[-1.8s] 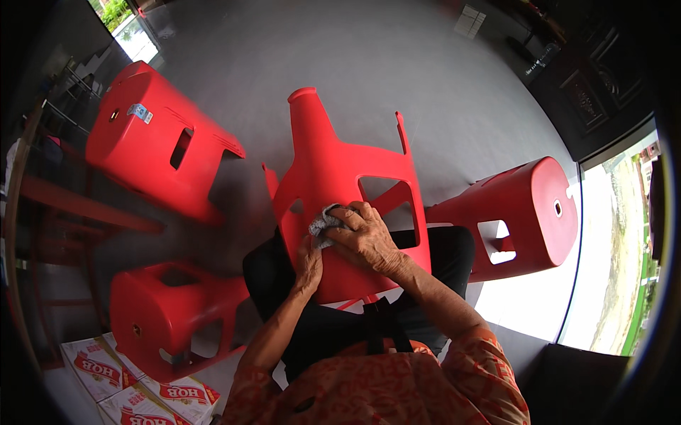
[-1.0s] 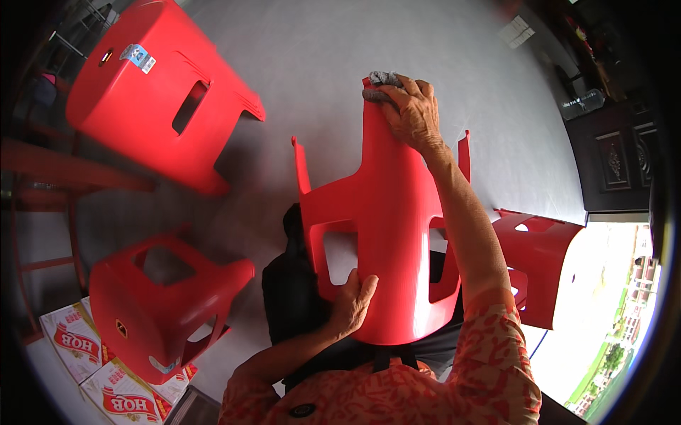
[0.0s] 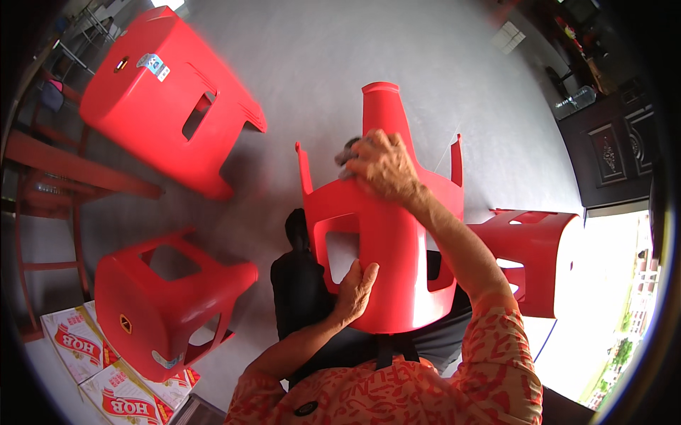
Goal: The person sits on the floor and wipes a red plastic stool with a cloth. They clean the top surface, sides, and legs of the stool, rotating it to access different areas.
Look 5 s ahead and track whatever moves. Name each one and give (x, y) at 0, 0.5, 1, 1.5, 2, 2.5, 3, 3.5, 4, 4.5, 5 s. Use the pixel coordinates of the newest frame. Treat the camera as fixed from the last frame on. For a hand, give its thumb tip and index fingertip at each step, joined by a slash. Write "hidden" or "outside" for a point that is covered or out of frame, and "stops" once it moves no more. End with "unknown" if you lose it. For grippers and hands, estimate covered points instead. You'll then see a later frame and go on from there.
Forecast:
red plastic stool: (385, 223) (386, 222) (383, 220) (399, 218) (401, 217) (401, 217) (404, 221) (418, 224) (422, 225) (410, 216) (409, 220)
grey cleaning cloth: (349, 156) (378, 148) (390, 114) (459, 179) (403, 197) (368, 150) (388, 170) (392, 269) (434, 241) (469, 248) (481, 249)
left hand: (373, 265)/(372, 271) (374, 265)/(375, 266) (369, 264)/(373, 262) (377, 254)/(371, 267) (377, 252)/(373, 261) (388, 265)/(383, 260) (390, 271)/(385, 255) (365, 268)/(378, 252) (382, 267)/(379, 239) (314, 234)/(313, 236) (319, 242)/(338, 234)
right hand: (356, 171)/(350, 170) (386, 169)/(373, 152) (387, 137)/(389, 113) (449, 183)/(455, 175) (403, 222)/(402, 203) (372, 176)/(366, 170) (384, 199)/(378, 188) (390, 296)/(391, 281) (421, 258)/(435, 237) (461, 249)/(458, 240) (476, 247)/(469, 242)

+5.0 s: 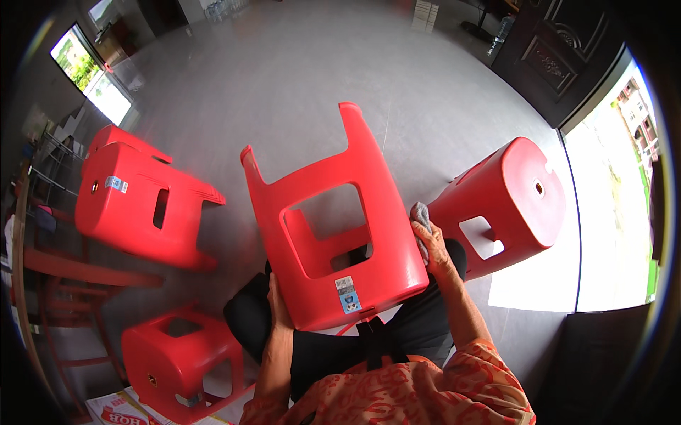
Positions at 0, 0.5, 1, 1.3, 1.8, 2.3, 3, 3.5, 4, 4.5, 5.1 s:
red plastic stool: (336, 228) (322, 242) (324, 243) (329, 239) stops
grey cleaning cloth: (420, 223) (413, 222) (362, 170) (276, 195) (368, 170) (277, 204) (387, 219) (358, 280) (418, 270) (314, 280) (297, 270)
left hand: (270, 275)/(289, 264) (274, 281)/(290, 277) (288, 280)/(300, 279) (293, 281)/(302, 280) (296, 281)/(304, 281) (299, 282)/(305, 282) (299, 273)/(303, 286) (298, 270)/(306, 276) (301, 268)/(305, 284) (299, 274)/(303, 278) (284, 279)/(305, 267)
right hand: (413, 223)/(407, 223) (408, 226)/(408, 225) (360, 180)/(362, 167) (290, 205)/(281, 189) (371, 180)/(373, 168) (294, 210)/(281, 198) (389, 236)/(392, 211) (363, 298)/(361, 275) (413, 280)/(418, 261) (331, 291)/(317, 278) (316, 275)/(301, 269)

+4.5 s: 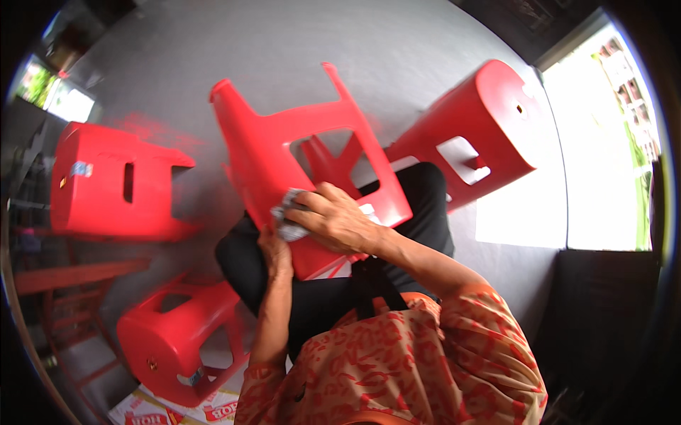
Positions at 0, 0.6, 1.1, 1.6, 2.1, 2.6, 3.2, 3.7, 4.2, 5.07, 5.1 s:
red plastic stool: (309, 178) (306, 176) (300, 174) (296, 173) (298, 177) (296, 174) stops
grey cleaning cloth: (289, 215) (270, 208) (250, 183) (265, 207) (261, 164) (277, 152) (229, 110) (231, 137) (269, 190) (291, 198) (289, 196)
left hand: (275, 215)/(281, 220) (259, 222)/(281, 208) (267, 228)/(300, 211) (259, 227)/(293, 207) (277, 224)/(296, 220) (297, 217)/(302, 220) (312, 221)/(313, 219) (314, 219)/(314, 218) (308, 216)/(307, 213) stops
right hand: (309, 225)/(292, 212) (291, 210)/(274, 205) (261, 181)/(255, 179) (283, 213)/(275, 209) (285, 174)/(261, 158) (295, 167)/(276, 147) (241, 116)/(224, 108) (240, 140)/(233, 141) (288, 189)/(266, 186) (311, 208)/(285, 203) (310, 207)/(285, 201)

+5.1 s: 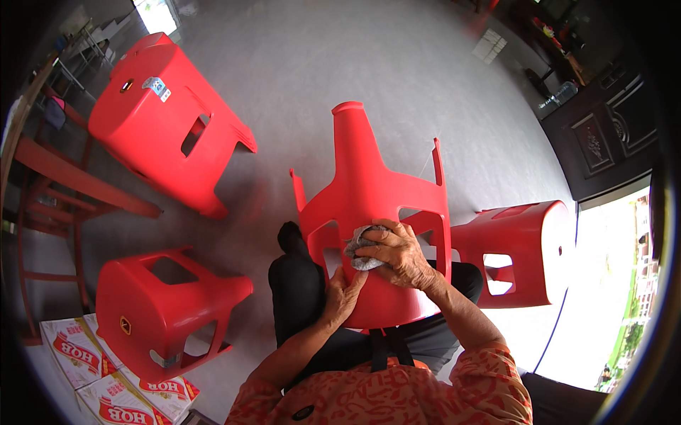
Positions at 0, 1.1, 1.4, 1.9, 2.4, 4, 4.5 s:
red plastic stool: (372, 225) (373, 225) (373, 226) (373, 226) (374, 228) (383, 233) (388, 230)
grey cleaning cloth: (364, 248) (339, 190) (335, 144) (360, 154) (367, 168) (370, 239) (352, 253)
left hand: (365, 270)/(359, 266) (371, 273)/(366, 270) (373, 276)/(367, 275) (370, 273)/(365, 270) (368, 273)/(362, 273) (325, 257)/(321, 247) (329, 252)/(344, 245)
right hand: (376, 265)/(360, 251) (351, 198)/(341, 192) (346, 154)/(336, 145) (365, 175)/(362, 147) (375, 188)/(368, 161) (373, 258)/(368, 242) (356, 268)/(350, 259)

